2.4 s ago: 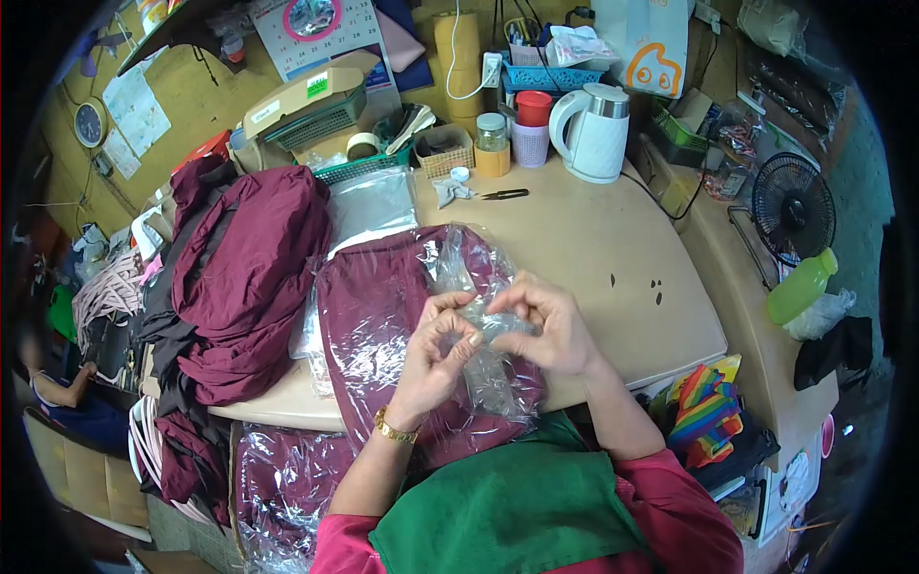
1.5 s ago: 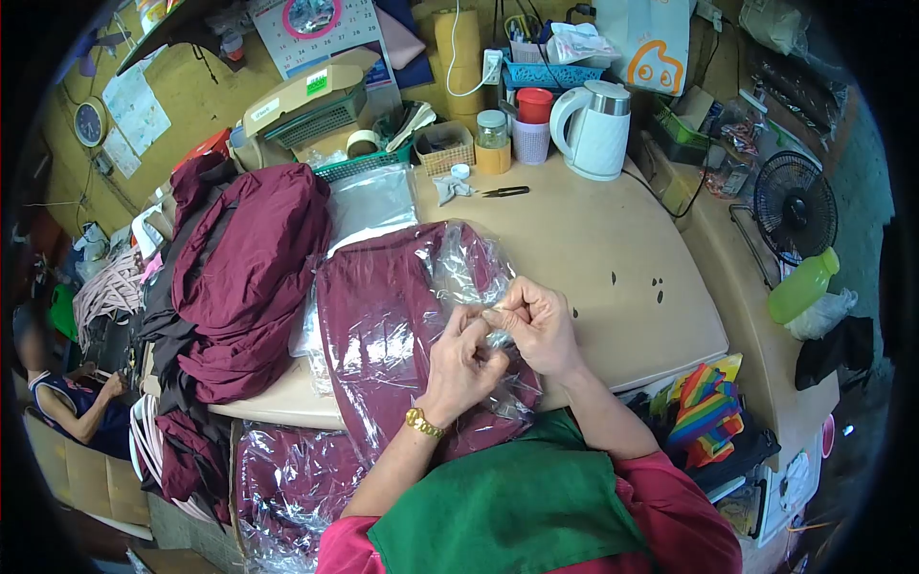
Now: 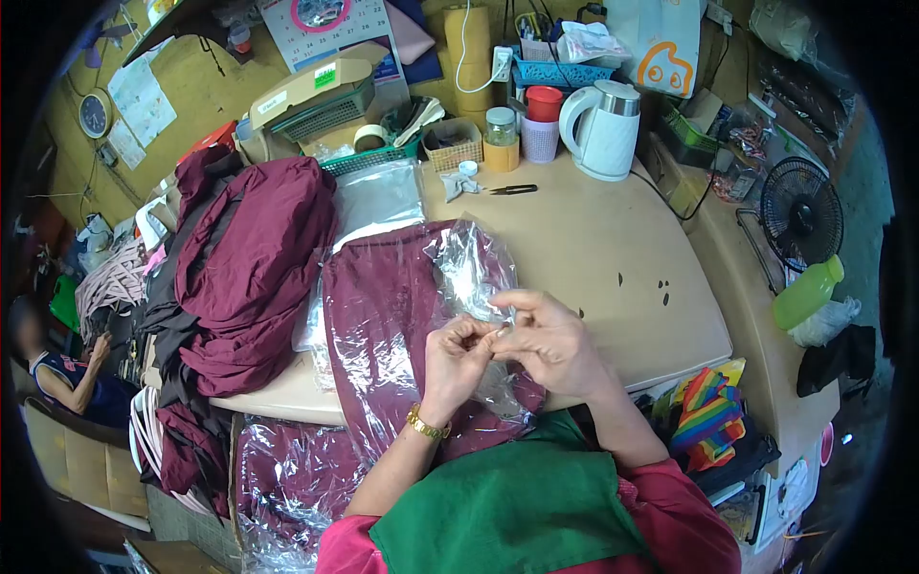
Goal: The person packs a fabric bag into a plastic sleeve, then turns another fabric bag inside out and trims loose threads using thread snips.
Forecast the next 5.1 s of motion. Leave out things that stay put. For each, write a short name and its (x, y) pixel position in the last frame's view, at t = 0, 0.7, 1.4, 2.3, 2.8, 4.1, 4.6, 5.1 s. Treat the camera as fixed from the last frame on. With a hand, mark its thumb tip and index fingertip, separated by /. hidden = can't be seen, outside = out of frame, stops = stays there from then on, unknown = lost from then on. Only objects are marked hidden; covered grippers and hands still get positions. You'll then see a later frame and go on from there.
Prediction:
maroon fabric bag: (391, 333) (391, 333) (391, 333) (391, 333) (391, 333) (391, 333) (391, 333) (592, 256)
clear plastic sleeve: (431, 319) (428, 324) (430, 325) (436, 327) (454, 325) (464, 327) (482, 314) (506, 191)
left hand: (499, 334)/(497, 333) (501, 345)/(500, 333) (513, 348)/(508, 315) (505, 302)/(499, 304) (433, 320)/(418, 292) unknown
right hand: (507, 338)/(503, 337) (514, 338)/(509, 330) (522, 324)/(517, 335) (611, 237)/(606, 239) (523, 336)/(536, 318) (523, 255)/(527, 256) (620, 223)/(610, 229) (752, 310)/(683, 165)

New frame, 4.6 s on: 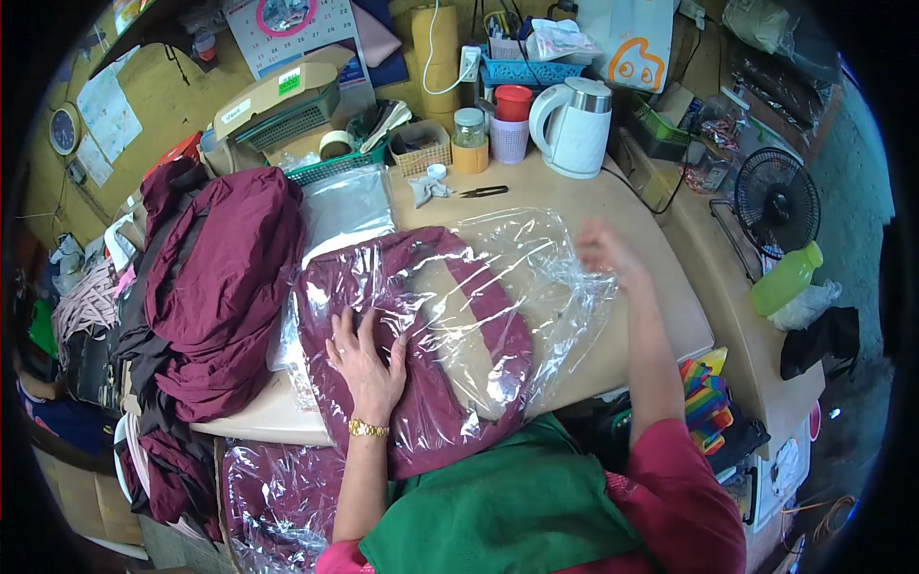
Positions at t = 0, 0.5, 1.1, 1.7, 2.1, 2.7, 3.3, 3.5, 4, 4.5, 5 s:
maroon fabric bag: (398, 344) (585, 269) (510, 305) (526, 287) (515, 293) (500, 301) (498, 302) (507, 295) (505, 295) (507, 297) (513, 307)
clear plastic sleeve: (459, 323) (478, 199) (444, 313) (437, 316) (442, 332) (430, 335) (417, 328) (409, 322) (410, 324) (413, 321) (450, 326)
left hand: (405, 344)/(373, 312) (366, 116)/(406, 75) (312, 392)/(329, 365) (282, 375)/(282, 362) (294, 338)/(297, 342) (314, 338)/(289, 338) (276, 323)/(265, 325) (225, 332)/(222, 341) (230, 309)/(238, 308) (304, 387)/(306, 389) (377, 325)/(359, 289)
right hand: (595, 222)/(585, 227) (755, 325)/(676, 169) (533, 331)/(540, 289) (474, 258)/(469, 229) unknown

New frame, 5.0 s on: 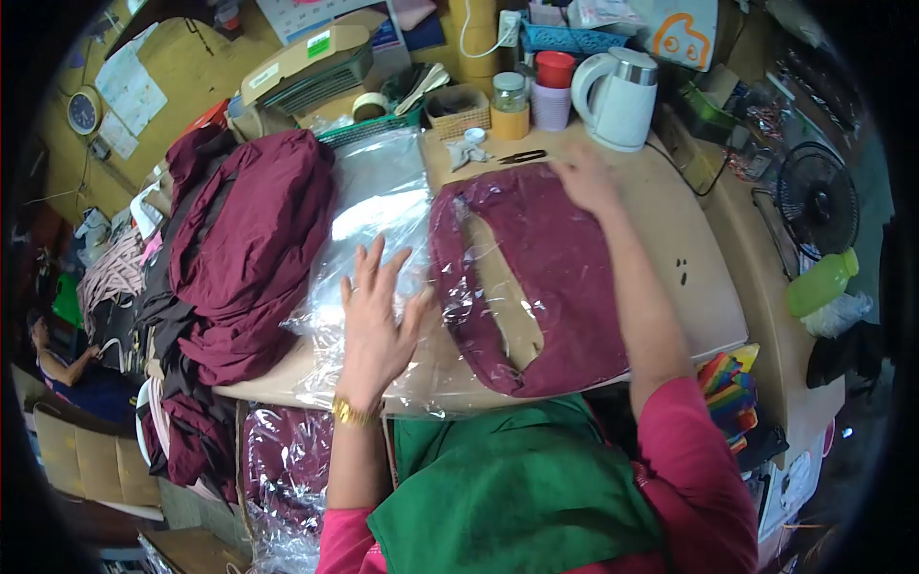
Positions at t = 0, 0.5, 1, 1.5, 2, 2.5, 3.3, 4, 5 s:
maroon fabric bag: (549, 276) (549, 276) (549, 276) (477, 315) (258, 497) (309, 468) (293, 458) stops
clear plastic sleeve: (474, 294) (474, 294) (474, 294) (426, 325) (264, 508) (314, 496) (292, 482) stops
maroon fabric bag with black lining: (251, 215) (251, 215) (251, 215) (251, 215) (251, 215) (251, 215) (251, 215) (256, 221) (298, 227)
black thread snips: (523, 156) (523, 156) (523, 156) (523, 156) (523, 156) (523, 156) (523, 156) (517, 174) (575, 260)
left hand: (407, 291)/(389, 253) (385, 272)/(360, 249) (363, 283)/(326, 259) (272, 335)/(268, 346) (215, 546)/(199, 553) (293, 483)/(271, 492) (197, 403)/(178, 393) (264, 269)/(244, 245) (357, 256)/(363, 243)
right hand: (551, 164)/(567, 147) (516, 203)/(528, 175) (608, 239)/(623, 209) (565, 271)/(562, 247) (271, 447)/(249, 436) (349, 464)/(332, 450) (478, 234)/(473, 224) (521, 174)/(526, 173) (516, 256)/(511, 255)

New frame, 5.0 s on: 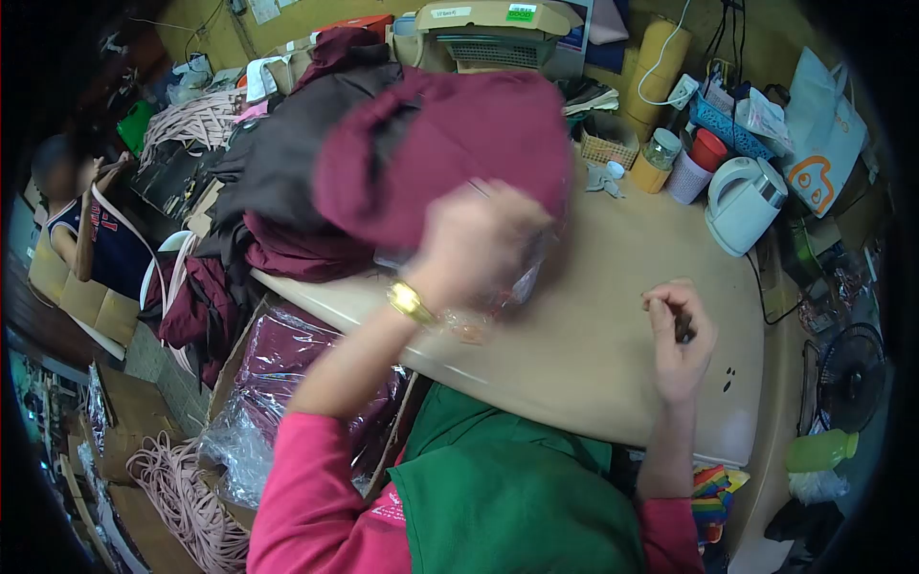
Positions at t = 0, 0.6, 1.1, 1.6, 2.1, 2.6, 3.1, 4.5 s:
maroon fabric bag with black lining: (431, 165) (559, 327) (560, 325) (580, 349) (601, 369) (605, 372) (606, 375) (616, 376)
black thread snips: (682, 327) (651, 369) (687, 351) (590, 351) (607, 301) (583, 333) (579, 345) (585, 337)
left hand: (516, 225)/(529, 217) (524, 363)/(533, 335) (551, 385)/(562, 343) (504, 286)/(488, 264) (544, 302)/(542, 293) (509, 305)/(513, 308) (535, 317)/(541, 318) (543, 326)/(540, 332)
right hand: (649, 300)/(645, 297) (630, 378)/(642, 348) (677, 347)/(680, 333) (588, 350)/(589, 324) (575, 313)/(580, 272) (556, 329)/(563, 333) (562, 339)/(572, 335) (568, 332)/(579, 324)

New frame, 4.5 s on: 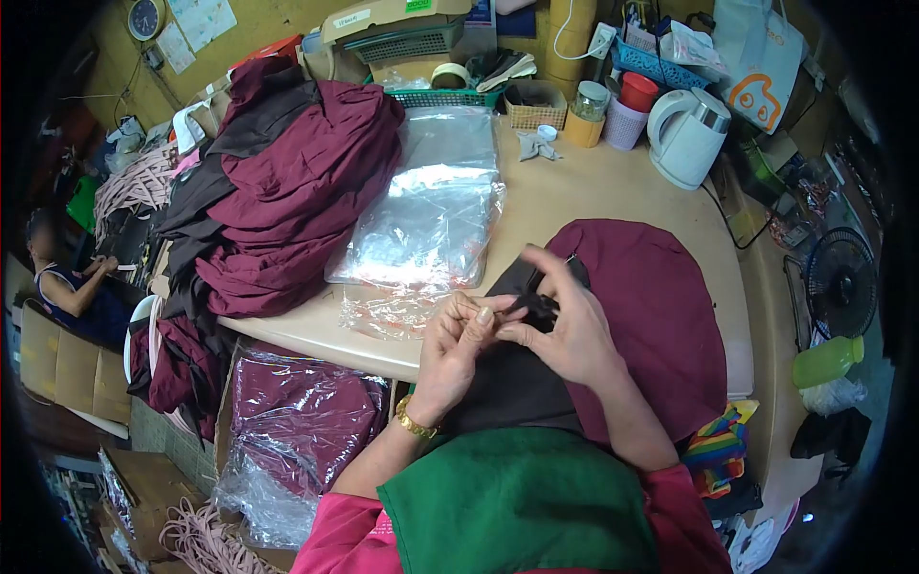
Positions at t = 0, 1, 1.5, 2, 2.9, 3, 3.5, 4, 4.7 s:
maroon fabric bag with black lining: (589, 337) (602, 320) (617, 313) (618, 316) (604, 309) (598, 307) (594, 311) (618, 287) (611, 278)
black thread snips: (540, 307) (569, 297) (576, 244) (586, 253) (555, 274) (563, 264) (544, 274) (566, 231) (551, 256)
left hand: (489, 307)/(488, 313) (422, 288)/(415, 315) (526, 256)/(507, 246) (440, 283)/(437, 301) (490, 270)/(487, 278) (464, 260)/(465, 284) (399, 266)/(414, 295) (506, 329)/(499, 343) (470, 301)/(478, 311)
right hand: (519, 307)/(529, 296) (570, 301)/(560, 273) (553, 248)/(551, 212) (565, 244)/(570, 261) (530, 266)/(531, 245) (541, 258)/(545, 246) (536, 275)/(540, 263) (562, 232)/(566, 224) (535, 261)/(519, 240)

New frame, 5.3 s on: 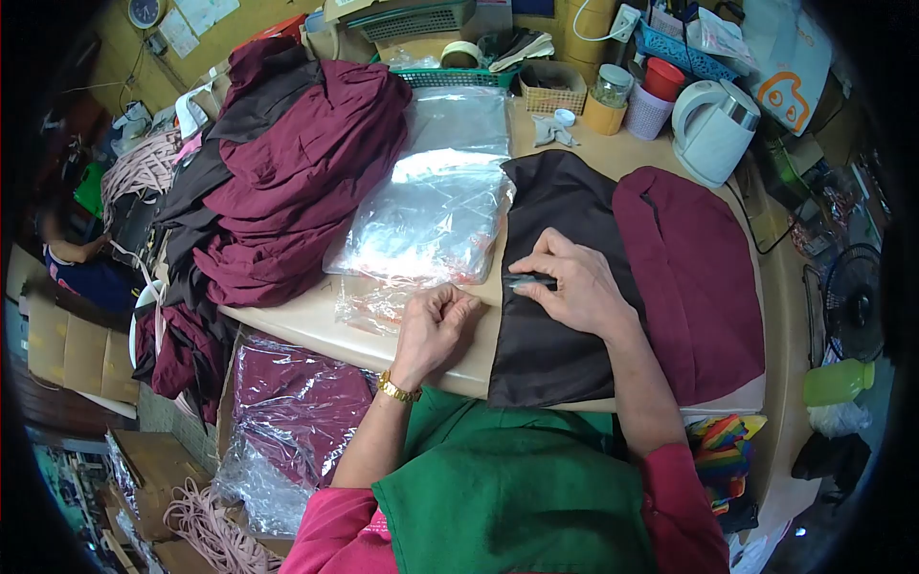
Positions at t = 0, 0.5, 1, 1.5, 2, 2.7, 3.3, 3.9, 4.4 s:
maroon fabric bag with black lining: (627, 284) (627, 284) (627, 284) (624, 285) (622, 285) (622, 285) (622, 285) (622, 285) (629, 309)
black thread snips: (528, 280) (533, 264) (522, 289) (536, 254) (548, 296) (507, 324) (520, 334) (524, 306) (604, 328)
left hand: (473, 306)/(469, 303) (495, 291)/(488, 311) (471, 284)/(474, 305) (466, 297)/(469, 318) (468, 328)/(460, 331) (476, 334)/(470, 339) (469, 331)/(460, 337) (459, 336)/(453, 354) (536, 281)/(526, 269)
right hand: (525, 285)/(520, 265) (525, 277)/(527, 253) (519, 299)/(524, 278) (524, 257)/(538, 238) (533, 299)/(527, 277) (514, 330)/(521, 318) (521, 344)/(529, 324) (522, 322)/(537, 294) (584, 331)/(592, 303)

